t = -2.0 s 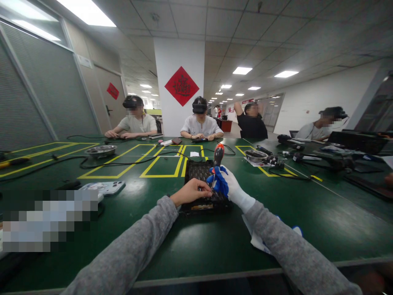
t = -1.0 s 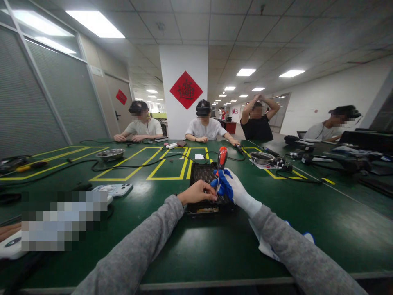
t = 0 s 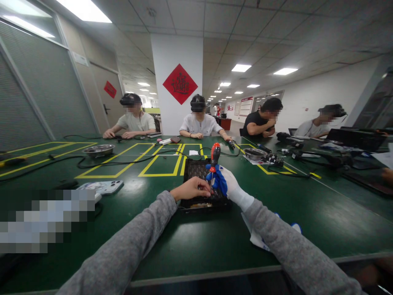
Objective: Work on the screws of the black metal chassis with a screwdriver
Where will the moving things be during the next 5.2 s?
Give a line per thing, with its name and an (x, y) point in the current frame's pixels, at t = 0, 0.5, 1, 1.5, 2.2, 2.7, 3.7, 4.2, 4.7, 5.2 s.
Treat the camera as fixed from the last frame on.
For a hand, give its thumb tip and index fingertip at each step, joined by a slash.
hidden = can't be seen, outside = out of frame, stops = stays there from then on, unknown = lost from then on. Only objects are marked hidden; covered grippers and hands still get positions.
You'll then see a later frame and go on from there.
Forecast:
red and black screwdriver: (215, 160) (214, 160) (211, 159) (212, 159) (211, 159) (211, 160) (211, 160) (211, 160) (213, 160) (195, 163)
left hand: (211, 196)/(212, 195) (210, 196)/(210, 196) (211, 196)/(212, 196) (211, 197)/(212, 197) (211, 197)/(212, 197) (211, 196)/(212, 196) (211, 196)/(212, 197) (211, 198)/(210, 196) (211, 196)/(212, 196) (196, 153)/(204, 158)
right hand: (217, 167)/(210, 167) (219, 165)/(211, 167) (216, 167)/(212, 169) (215, 168)/(211, 169) (215, 168)/(210, 171) (216, 167)/(210, 170) (215, 168)/(210, 170) (214, 169)/(212, 170) (215, 168)/(209, 167) (196, 173)/(200, 178)

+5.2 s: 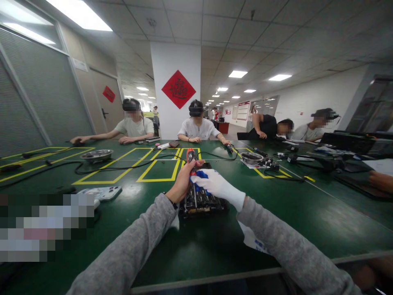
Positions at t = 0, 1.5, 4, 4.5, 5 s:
red and black screwdriver: (192, 170) hidden (167, 194) stops
black metal chassis: (203, 192) (209, 183) (273, 190) (275, 190) hidden
small metal bracket strip: (199, 211) (199, 211) (294, 210) (291, 204) (270, 186)
left hand: (193, 159)/(201, 164) (174, 185)/(173, 179) (178, 186)/(176, 181) stops
right hand: (193, 179)/(198, 183) (224, 176)/(226, 179) (299, 203)/(296, 195) (300, 200)/(295, 199) unknown

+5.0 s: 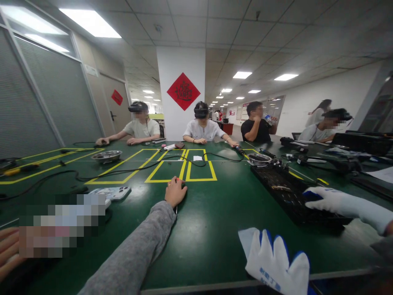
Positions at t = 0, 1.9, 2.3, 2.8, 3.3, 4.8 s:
black metal chassis: hidden (287, 190) (269, 184) (210, 193) stops
left hand: (185, 186)/(183, 182) (186, 186)/(184, 182) (185, 186)/(183, 180) (180, 184)/(175, 177) (179, 184)/(177, 177) (204, 171)/(206, 164)

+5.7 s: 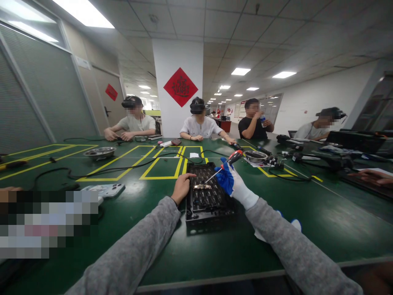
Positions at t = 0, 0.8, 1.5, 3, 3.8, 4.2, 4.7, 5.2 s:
red and black screwdriver: (228, 162) (230, 170) hidden (225, 181) stops
small metal bracket strip: (203, 187) (203, 187) (203, 187) (198, 213) stops
right hand: (226, 165)/(222, 162) (228, 171)/(231, 174) (211, 176)/(213, 171) (204, 213)/(203, 209) stops

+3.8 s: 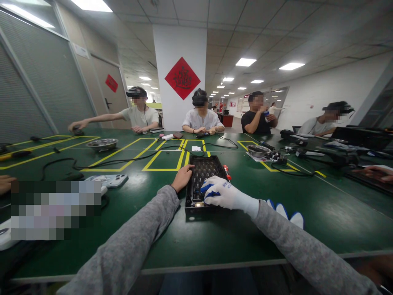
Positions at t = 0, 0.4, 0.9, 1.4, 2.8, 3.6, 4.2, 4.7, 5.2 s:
left hand: (189, 172)/(194, 167) (190, 172)/(194, 167) (189, 172)/(194, 167) (190, 172)/(194, 167) (189, 172)/(194, 167) (189, 173)/(194, 167) (189, 170)/(194, 194) (197, 175)/(192, 196) (180, 163)/(184, 176)

